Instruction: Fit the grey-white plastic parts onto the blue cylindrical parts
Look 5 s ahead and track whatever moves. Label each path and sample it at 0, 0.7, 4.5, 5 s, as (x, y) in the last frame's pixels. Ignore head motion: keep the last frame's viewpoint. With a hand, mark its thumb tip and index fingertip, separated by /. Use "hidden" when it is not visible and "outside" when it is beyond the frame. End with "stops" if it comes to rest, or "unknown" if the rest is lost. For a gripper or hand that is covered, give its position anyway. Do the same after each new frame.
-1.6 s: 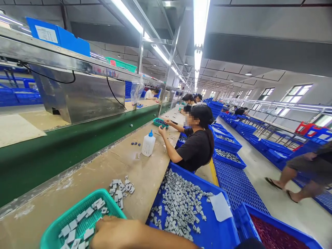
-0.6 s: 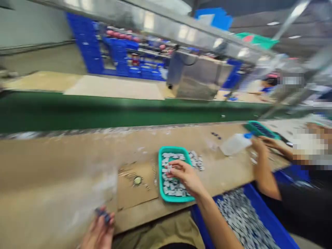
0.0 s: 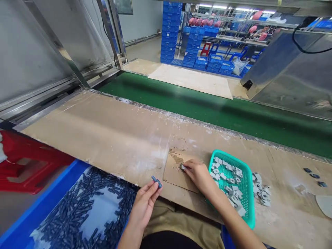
grey-white plastic part: (182, 167) (198, 174) outside outside
blue cylindrical part: (157, 182) (184, 176) hidden hidden
left hand: (157, 186)/(156, 182) (186, 179)/(182, 177) unknown
right hand: (187, 168)/(181, 167) (195, 177)/(193, 172) unknown

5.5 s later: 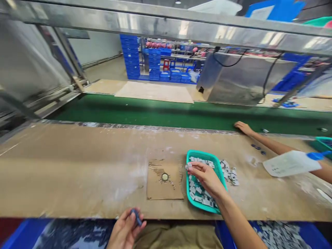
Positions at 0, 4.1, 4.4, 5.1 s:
grey-white plastic part: (189, 167) (239, 126) stops
grey-white plastic part: hidden (206, 166) (183, 169) (159, 182)
blue cylindrical part: hidden hidden (99, 237) (150, 201)
right hand: (189, 169)/(187, 166) (204, 170)/(201, 164) (183, 173)/(181, 169) (166, 184)/(165, 180)

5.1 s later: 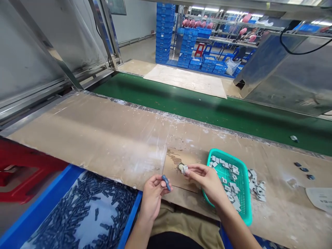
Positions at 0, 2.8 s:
grey-white plastic part: (184, 169) outside
left hand: (168, 180)/(164, 181) (115, 200)/(112, 204)
right hand: (185, 172)/(184, 168) (205, 172)/(201, 167)

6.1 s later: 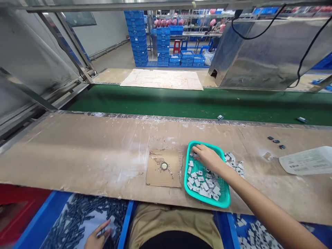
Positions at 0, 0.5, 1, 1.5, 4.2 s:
grey-white plastic part: (192, 154) (189, 162) (151, 176) (127, 190) (221, 115)
blue cylindrical part: (101, 233) (116, 221) (135, 199) (140, 197) hidden
left hand: (111, 225)/(111, 222) (116, 219)/(117, 208) (132, 197)/(137, 193) (142, 195)/(139, 198) (112, 220)/(110, 214)
right hand: (197, 156)/(194, 155) (195, 163)/(193, 158) (165, 168)/(162, 168) (157, 178)/(159, 176) (192, 158)/(191, 156)

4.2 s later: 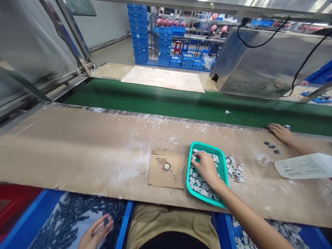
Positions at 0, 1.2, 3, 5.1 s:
grey-white plastic part: (194, 158) (168, 168) (249, 114) (249, 114)
blue cylindrical part: (106, 221) (139, 203) hidden hidden
left hand: (111, 221)/(108, 214) (139, 205)/(141, 199) unknown
right hand: (194, 159)/(193, 157) (167, 169)/(165, 165) (215, 121)/(219, 115) (216, 163)/(212, 156)

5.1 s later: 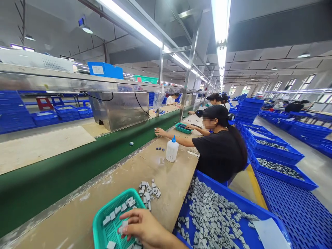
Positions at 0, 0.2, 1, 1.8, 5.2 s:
grey-white plastic part: (123, 227) (122, 221) outside outside (112, 160)
right hand: (120, 233)/(120, 221) (123, 224)/(122, 215) outside outside outside

